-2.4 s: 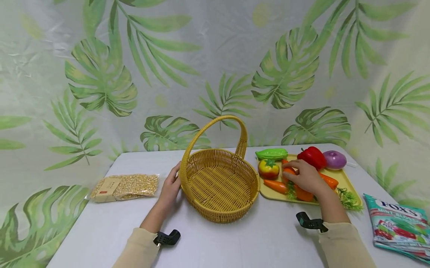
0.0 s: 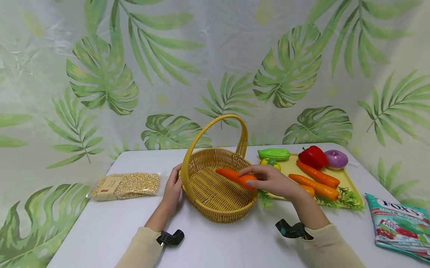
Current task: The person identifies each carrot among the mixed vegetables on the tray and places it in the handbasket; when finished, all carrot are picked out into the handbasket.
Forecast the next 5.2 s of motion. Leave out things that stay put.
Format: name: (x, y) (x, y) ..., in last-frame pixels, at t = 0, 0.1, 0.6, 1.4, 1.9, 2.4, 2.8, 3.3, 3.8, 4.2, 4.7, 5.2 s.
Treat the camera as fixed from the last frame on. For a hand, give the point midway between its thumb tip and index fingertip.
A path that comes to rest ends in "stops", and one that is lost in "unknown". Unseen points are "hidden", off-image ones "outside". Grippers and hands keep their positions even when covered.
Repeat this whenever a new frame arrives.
reddish-orange carrot: (239, 179) (236, 180) (218, 187) (210, 193) stops
right hand: (245, 179) (242, 180) (223, 187) (217, 193) (222, 181) (237, 168) (253, 163) (265, 167) (273, 170) (279, 173) (282, 177) (286, 183)

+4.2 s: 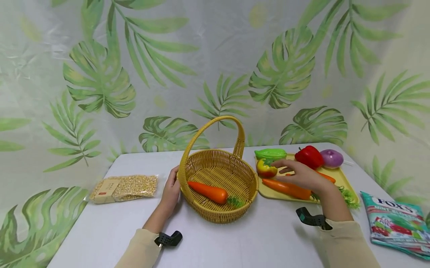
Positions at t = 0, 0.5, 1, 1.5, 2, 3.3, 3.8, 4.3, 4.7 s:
orange carrot: (288, 189) (288, 189) (288, 189) (287, 189) (287, 188) (280, 180) (272, 175) (267, 173) (260, 174)
right hand: (275, 172) (279, 177) (282, 183) (283, 185) (283, 183) (280, 178) (272, 176) (270, 175) (266, 179)

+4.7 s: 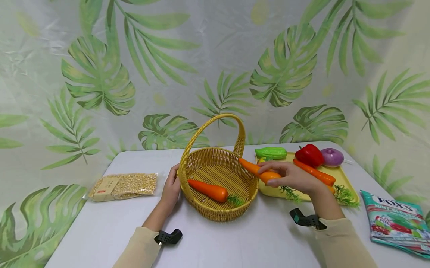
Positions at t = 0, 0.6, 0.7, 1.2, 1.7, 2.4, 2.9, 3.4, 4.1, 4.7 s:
orange carrot: (261, 172) (259, 170) (258, 170) (255, 171) (253, 172) (250, 173) (246, 174) (235, 181) (228, 184) (216, 178)
right hand: (266, 177) (263, 175) (264, 174) (261, 175) (258, 175) (254, 175) (250, 178) (242, 183) (242, 183) (246, 176)

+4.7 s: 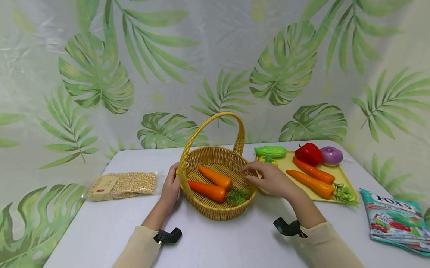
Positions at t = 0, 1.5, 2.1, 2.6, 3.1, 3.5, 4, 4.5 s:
yellow-red tomato: (267, 162) (271, 169) stops
right hand: (246, 174) (276, 167) (273, 167) (272, 169) (277, 166) (294, 164) (309, 169) (306, 167)

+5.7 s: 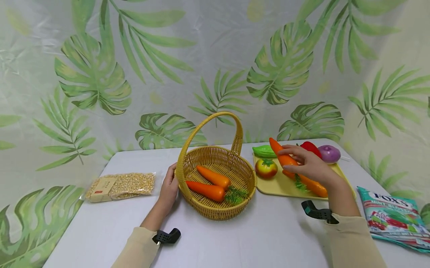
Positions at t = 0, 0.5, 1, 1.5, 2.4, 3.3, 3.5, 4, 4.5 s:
reddish-orange carrot: (284, 159) (274, 163) (267, 170) (265, 176) (261, 179) (255, 169) (244, 170) (232, 174) (224, 171)
right hand: (282, 160) (276, 167) (269, 171) (264, 175) (260, 177) (263, 168) (257, 168) (249, 174) (247, 171)

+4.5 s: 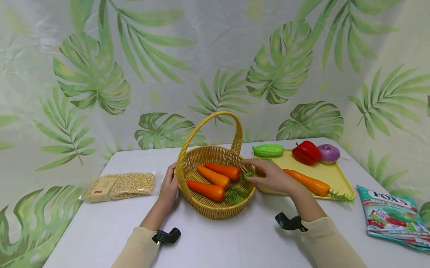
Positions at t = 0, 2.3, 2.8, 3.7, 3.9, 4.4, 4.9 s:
orange carrot: (308, 183) hidden (292, 165) (265, 169) (258, 170) (253, 171) (239, 176)

